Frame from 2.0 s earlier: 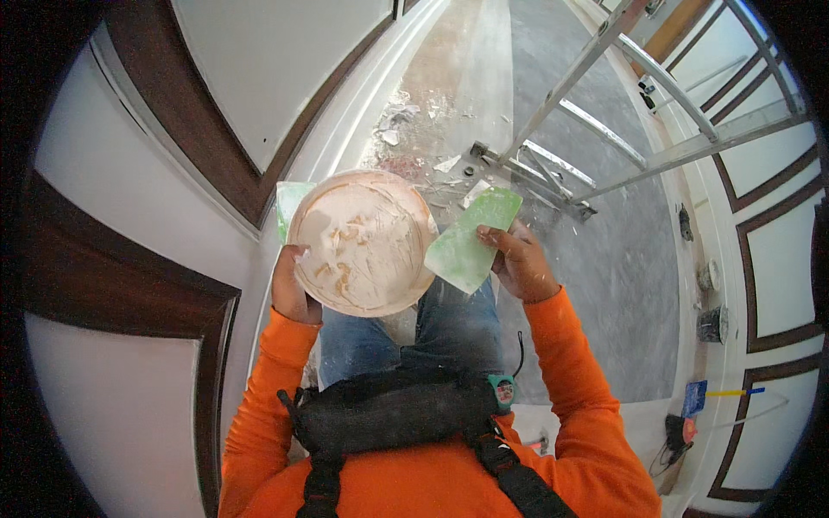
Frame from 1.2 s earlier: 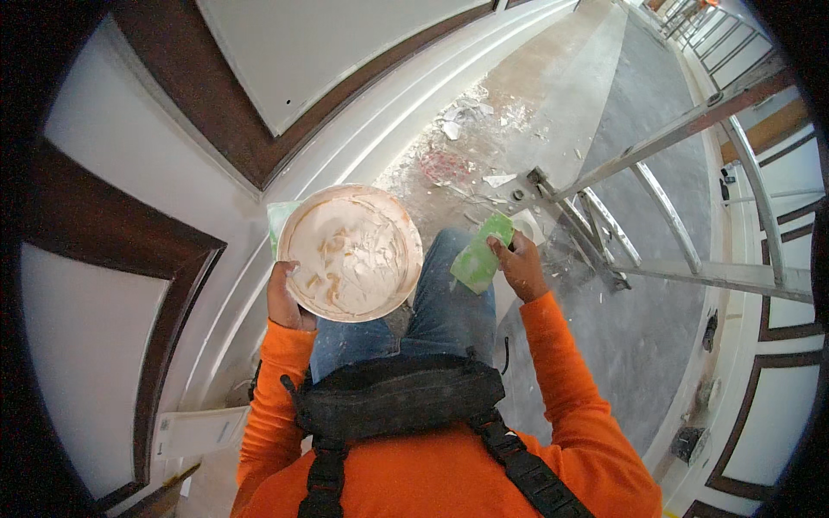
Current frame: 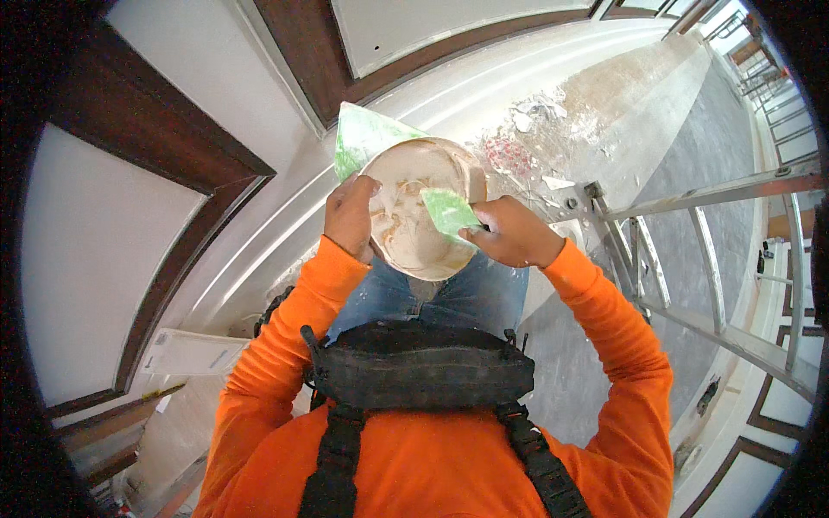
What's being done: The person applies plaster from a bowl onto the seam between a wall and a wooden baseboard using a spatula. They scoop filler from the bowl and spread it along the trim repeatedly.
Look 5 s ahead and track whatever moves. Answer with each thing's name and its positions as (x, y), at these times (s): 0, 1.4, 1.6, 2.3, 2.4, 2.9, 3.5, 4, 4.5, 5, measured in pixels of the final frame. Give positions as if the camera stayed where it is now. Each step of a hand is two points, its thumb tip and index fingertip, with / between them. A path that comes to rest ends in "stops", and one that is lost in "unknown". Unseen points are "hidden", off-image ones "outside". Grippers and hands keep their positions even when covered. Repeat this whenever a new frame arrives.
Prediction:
round bowl of plaster: (422, 208) (409, 237) (383, 311) (292, 329) (273, 318) (202, 289) (201, 297) (195, 308) (211, 316) (201, 308)
narrow green spatula: (451, 215) (461, 185) (467, 161) (366, 149) (359, 159) (335, 160) (313, 186) (311, 157) (297, 93) (314, 156)
wide green scraper: (365, 136) (336, 183) (302, 266) (200, 250) (199, 226) (189, 199) (200, 221) (190, 237) (183, 239) (195, 241)
left hand: (375, 182)/(386, 177) (359, 219)/(368, 216) (326, 295)/(331, 293) (207, 313)/(225, 311) (196, 293)/(215, 290) (159, 263)/(178, 258) (173, 275)/(188, 266) (170, 288)/(176, 280) (172, 284)/(183, 275) (174, 293)/(184, 286)
right hand: (472, 234)/(472, 227) (477, 188)/(465, 180) (485, 163)/(469, 162) (365, 136)/(354, 151) (344, 152)/(347, 160) (331, 148)/(324, 153) (310, 180)/(305, 189) (301, 155)/(298, 161) (279, 93)/(282, 99) (301, 151)/(301, 153)

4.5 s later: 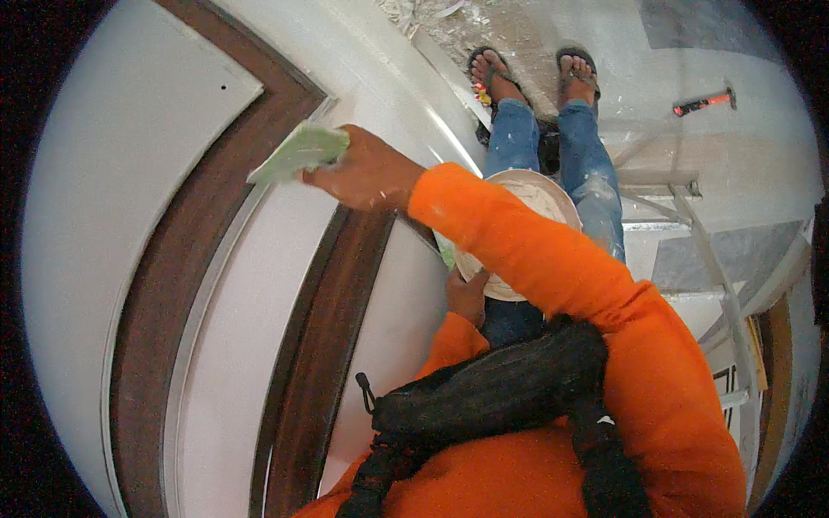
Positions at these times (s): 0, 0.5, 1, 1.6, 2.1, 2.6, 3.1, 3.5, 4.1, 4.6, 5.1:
round bowl of plaster: (521, 233) (510, 239) (510, 242) (519, 227) (510, 239) (515, 233) (522, 225) (525, 221) (527, 214) (525, 222) (532, 217)
narrow green spatula: (301, 152) (368, 108) (340, 134) (356, 114) (385, 88) (389, 98) (354, 120) (371, 142) (332, 145) (357, 124) (371, 135)
wide green scraper: (446, 249) (448, 233) (448, 231) (450, 232) (451, 230) (450, 227) (455, 228) (450, 234) (450, 238) (454, 231) (454, 228)
left hand: (485, 268)/(478, 252) (491, 265)/(486, 251) (493, 264)/(488, 251) (496, 260)/(489, 248) (498, 261)/(491, 249) (500, 260)/(491, 246) (503, 258)/(493, 244) (499, 260)/(489, 241) (500, 257)/(489, 237) (503, 256)/(494, 239) (505, 254)/(496, 238)
right hand: (304, 175)/(308, 165) (364, 124)/(365, 121) (340, 151)/(333, 142) (354, 132)/(363, 128) (377, 105)/(376, 99) (376, 118)/(369, 113) (345, 145)/(344, 137) (352, 159)/(351, 159) (327, 164)/(327, 147) (349, 140)/(361, 139) (361, 156)/(364, 151)

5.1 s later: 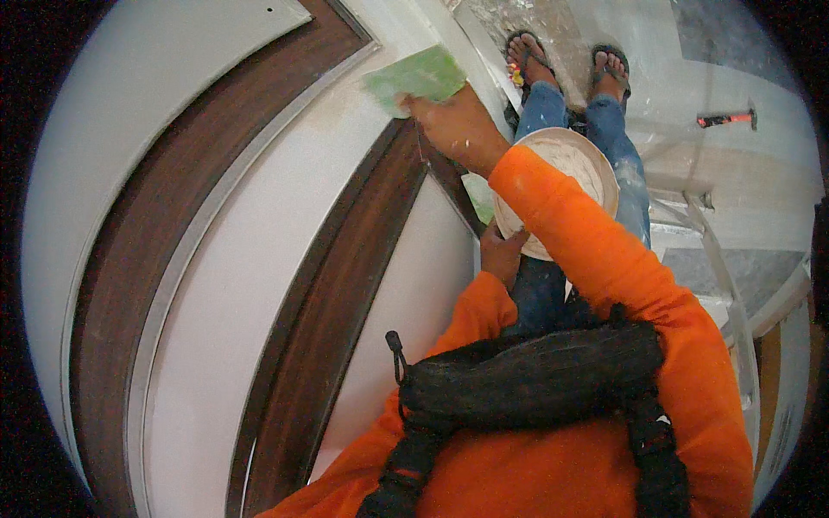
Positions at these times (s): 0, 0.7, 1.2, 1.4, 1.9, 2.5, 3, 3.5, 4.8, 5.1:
round bowl of plaster: (557, 192) (544, 207) (548, 199) (551, 199) (553, 201) (550, 203) (551, 199) (554, 197) (553, 195) (561, 189)
narrow green spatula: (413, 80) (416, 42) (408, 59) (395, 75) (435, 52) (439, 58) (403, 69) (407, 81) (410, 65) (340, 179)
right hand: (402, 98)/(403, 97) (414, 51)/(413, 46) (400, 75)/(402, 70) (387, 90)/(392, 87) (425, 64)/(426, 62) (428, 70)/(428, 68) (394, 89)/(390, 85) (402, 95)/(395, 91) (401, 83)/(398, 76) (328, 213)/(328, 201)

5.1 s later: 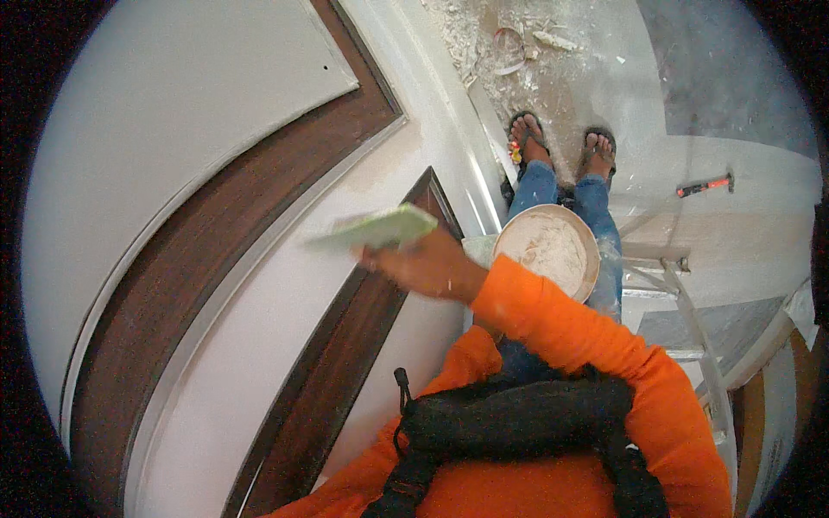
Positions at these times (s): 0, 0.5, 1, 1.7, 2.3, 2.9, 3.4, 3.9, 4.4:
round bowl of plaster: (547, 256) (541, 293) (537, 302) (543, 306) (547, 306) (544, 311) (547, 315) (545, 315) (494, 373)
narrow green spatula: (373, 229) (437, 182) (366, 147) (413, 158) (443, 159) (400, 162) (445, 242) (672, 321) (666, 288)
wide green scraper: (478, 250) (470, 287) (485, 281) (486, 288) (488, 286) (485, 290) (477, 295) (414, 293) (349, 328)
left hand: (513, 290)/(503, 276) (512, 323)/(505, 304) (522, 317)/(516, 299) (525, 325)/(520, 307) (526, 325)/(520, 307) (526, 328)/(519, 307) (514, 331)/(506, 311) (469, 339)/(487, 315) (413, 385)/(445, 354)
right hand: (361, 256)/(359, 246) (421, 194)/(418, 190) (355, 131)/(356, 130) (405, 171)/(408, 166) (428, 174)/(430, 161) (390, 182)/(393, 170) (438, 255)/(436, 234) (654, 352)/(656, 312) (635, 315)/(632, 272)

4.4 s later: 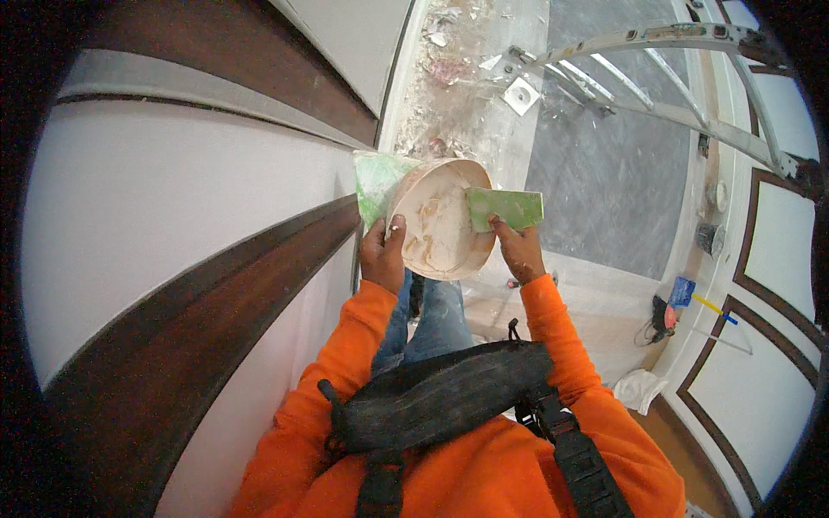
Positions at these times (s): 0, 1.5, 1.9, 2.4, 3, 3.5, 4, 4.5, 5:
round bowl of plaster: (440, 219) (482, 203) (483, 206) (415, 271) (397, 276) (390, 283) (385, 286) (390, 286) (399, 287)
narrow green spatula: (505, 210) (574, 297) (581, 314) (387, 159) (358, 136) (364, 162) (369, 158) (359, 151) (368, 163)
wide green scraper: (378, 181) (434, 164) (437, 161) (365, 244) (351, 245) (361, 250) stops
left hand: (400, 216)/(406, 223) (445, 179)/(447, 195) (450, 183)/(449, 195) (384, 263)/(380, 268) (367, 272)/(369, 274) (377, 279)/(370, 284) (372, 281)/(368, 287) stops
right hand: (494, 218)/(492, 208) (566, 298)/(570, 295) (574, 319)/(573, 314) (383, 153)/(380, 158) (376, 127)/(371, 124) (358, 164)/(360, 162) (363, 158)/(364, 160) (349, 157)/(348, 156) (359, 170)/(361, 171)

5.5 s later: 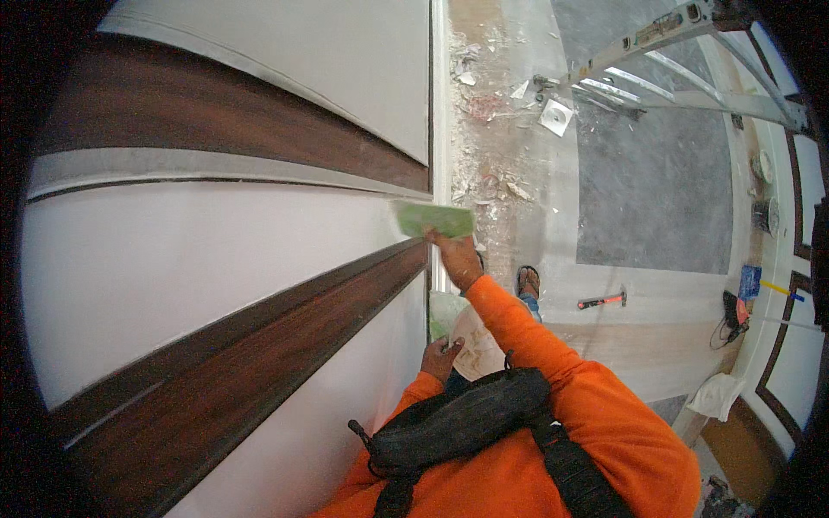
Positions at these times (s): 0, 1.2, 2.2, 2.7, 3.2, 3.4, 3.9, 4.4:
narrow green spatula: (434, 220) (432, 203) (433, 230) (421, 204) (428, 198) (412, 189) (437, 208) (421, 199)
right hand: (426, 233)/(425, 229) (425, 222)/(419, 216) (425, 246)/(419, 223) (410, 216)/(406, 209) (425, 195)/(422, 196) (429, 184)/(422, 181) (427, 212)/(424, 213) (410, 219)/(410, 208)

